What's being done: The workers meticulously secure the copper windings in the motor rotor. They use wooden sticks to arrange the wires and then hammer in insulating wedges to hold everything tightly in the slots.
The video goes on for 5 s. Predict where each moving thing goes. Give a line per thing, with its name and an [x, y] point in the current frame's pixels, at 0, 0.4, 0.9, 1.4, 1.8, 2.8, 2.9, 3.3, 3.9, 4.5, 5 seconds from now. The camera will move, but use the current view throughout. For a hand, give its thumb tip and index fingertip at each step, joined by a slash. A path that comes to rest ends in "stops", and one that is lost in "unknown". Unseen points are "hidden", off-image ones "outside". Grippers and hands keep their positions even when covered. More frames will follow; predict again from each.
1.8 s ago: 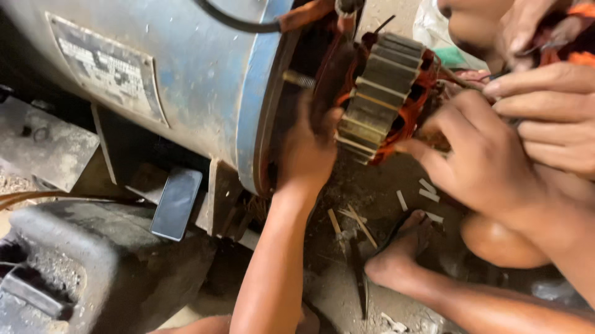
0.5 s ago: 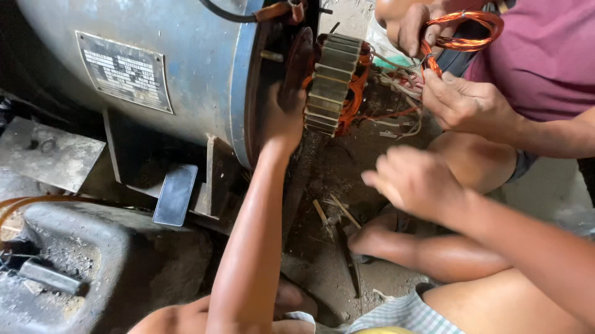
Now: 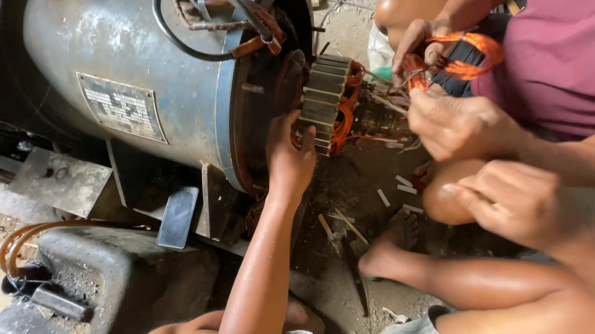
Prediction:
orange copper wire coil: [416, 74] [416, 74] [386, 91] [361, 106] [385, 89] [358, 99] [371, 100] [354, 103] [334, 109] [319, 108] [322, 92]
left hand: [311, 127]/[300, 111] [302, 126]/[298, 114] [291, 122]/[295, 107] [291, 131]/[301, 116] [271, 144]/[278, 133] [349, 98]/[332, 65] [351, 105]/[338, 68] [336, 95]/[318, 70] [314, 93]/[304, 92] [310, 112]/[301, 87] [305, 94]/[303, 70]
right hand: [452, 181]/[458, 186] [454, 127]/[459, 144] [339, 75]/[347, 82] [378, 112]/[380, 119] [401, 86]/[415, 69] [408, 72]/[411, 61] [409, 71]/[394, 62] [359, 111]/[364, 97] [358, 119]/[359, 111] [335, 124]/[354, 110] [354, 132]/[358, 141]

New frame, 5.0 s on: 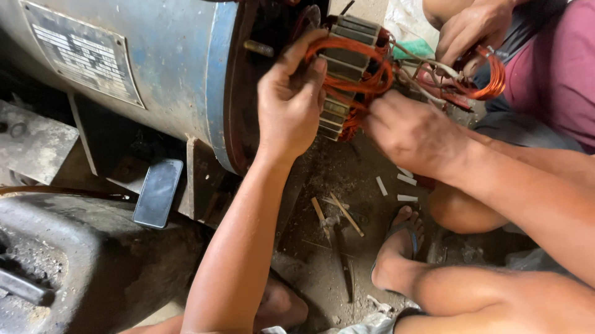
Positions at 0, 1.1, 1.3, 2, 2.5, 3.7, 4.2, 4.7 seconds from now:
orange copper wire coil: [350, 67] [372, 104] [387, 110] [384, 95] [368, 80] [346, 79] [338, 81] [337, 79]
left hand: [323, 67]/[325, 35] [360, 70]/[365, 48] [381, 76]/[389, 85] [359, 67]/[381, 57] [342, 53]/[339, 12] [321, 72]/[315, 53] [316, 71]/[320, 53] [318, 115]/[316, 122]
right hand: [374, 121]/[378, 132] [390, 139]/[405, 140] [397, 140]/[395, 140] [402, 102]/[391, 53] [388, 67]/[382, 39] [365, 100]/[370, 95] [367, 97]/[373, 99] unknown

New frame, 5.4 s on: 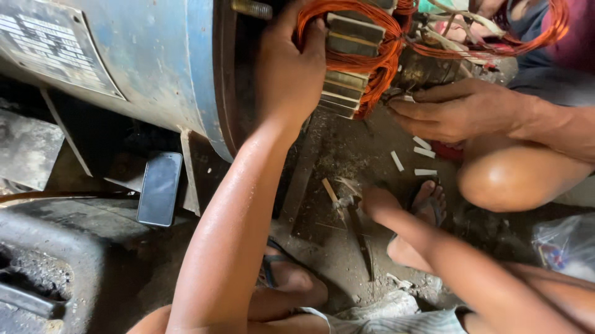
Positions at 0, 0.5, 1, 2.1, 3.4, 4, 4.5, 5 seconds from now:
orange copper wire coil: [350, 35] [353, 40] [355, 38] [353, 39] [364, 29] [361, 28] [358, 29] [362, 23]
thin wooden stick: [352, 188] [361, 81] [388, 78] [380, 83] [397, 101] [410, 82] [405, 100] [394, 71]
left hand: [314, 21]/[326, 5] [316, 23]/outside [314, 32]/[323, 5] [329, 35]/outside [334, 13]/outside [309, 19]/outside [323, 29]/outside [319, 43]/outside
right hand: [367, 202]/[365, 198] [425, 112]/[395, 86] [453, 152]/[412, 73] [472, 137]/[397, 92] [446, 120]/[422, 111] [435, 86]/[389, 73] [428, 108]/[389, 90] [470, 146]/[419, 87]

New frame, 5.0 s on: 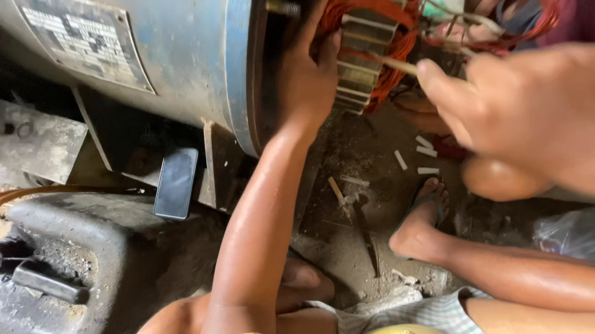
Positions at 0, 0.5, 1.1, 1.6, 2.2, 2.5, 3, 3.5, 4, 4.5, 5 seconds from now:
orange copper wire coil: [370, 19] [370, 18] [386, 24] [375, 17] [373, 22] [374, 20] [375, 18] [377, 16] [376, 19] [381, 14] [378, 12]
thin wooden stick: [398, 64] [385, 66] [380, 63] [376, 192] [340, 171] stops
white insulating strip: [401, 160] [401, 160] [401, 160] [401, 160] [401, 160] [401, 160] [401, 160] [373, 168] [386, 59] stops
left hand: [331, 37]/outside [332, 35]/outside [322, 51]/[333, 6] [332, 36]/outside [329, 47]/[333, 17] [317, 62]/[319, 73] [321, 50]/[312, 73] [332, 38]/[331, 4] [324, 48]/[336, 8] [330, 44]/outside [332, 37]/outside
right hand: [471, 125]/[423, 73] [434, 86]/[410, 71] [434, 89]/[415, 72] [409, 208]/[394, 192] [390, 57]/[399, 50] [412, 74]/[402, 74] [397, 206]/[400, 201] [376, 172]/[371, 164] [395, 58]/[396, 56] [388, 55]/[397, 62] [398, 62]/[399, 57]

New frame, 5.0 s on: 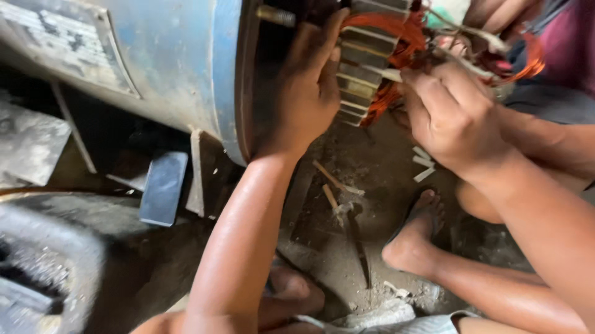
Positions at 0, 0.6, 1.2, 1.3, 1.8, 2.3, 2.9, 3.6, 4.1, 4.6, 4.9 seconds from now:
orange copper wire coil: [381, 26] [385, 36] [371, 32] [372, 26] [368, 9] [378, 18] [380, 6] [367, 9] [374, 3] outside outside
white insulating strip: [383, 72] [375, 71] [363, 65] hidden hidden hidden hidden hidden hidden hidden hidden
left hand: [331, 49]/[341, 11] [333, 58]/[340, 23] [324, 49]/[328, 19] [326, 48]/[325, 16] [344, 26]/[322, 31] [319, 28]/outside [330, 33]/[340, 9] [319, 38]/[326, 46] [345, 33]/[334, 54] [343, 3]/[332, 35] outside
right hand: [400, 79]/[401, 74] [407, 68]/[402, 61] [405, 63]/[395, 70] [403, 82]/[403, 67] [410, 52]/[425, 52] [421, 91]/[404, 84] [409, 43]/[428, 48] [414, 3]/[412, 12] [452, 28]/[432, 10] [413, 20]/[424, 37] outside

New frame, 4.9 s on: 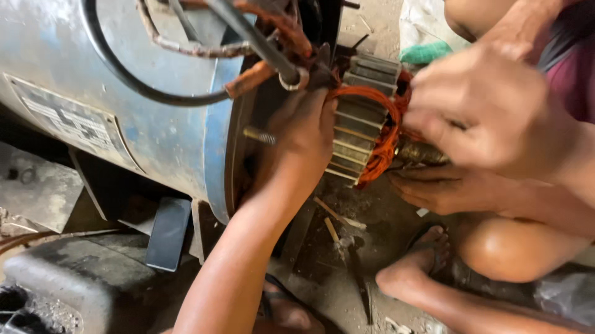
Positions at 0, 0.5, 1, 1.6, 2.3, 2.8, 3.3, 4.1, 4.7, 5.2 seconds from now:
orange copper wire coil: [364, 96] [363, 93] [376, 100] [381, 98] [371, 98] [373, 99] [374, 97] [384, 88] [380, 104] hidden
left hand: [331, 101]/[331, 97] [345, 125]/[350, 74] [333, 111]/[342, 81] [334, 95]/[331, 47] [330, 85]/[338, 64] [324, 93]/[339, 69] [327, 93]/[339, 71] [340, 78]/[349, 67] [343, 103]/[336, 69] [337, 135]/[331, 130]
right hand: [417, 128]/[403, 100] [382, 101]/[387, 100] [465, 99]/[455, 86] [433, 109]/[407, 98] [431, 121]/[417, 120] [395, 151]/[395, 114] [401, 132]/[400, 116] [429, 99]/[430, 110] [453, 131]/[432, 117] [385, 258]/[382, 248]

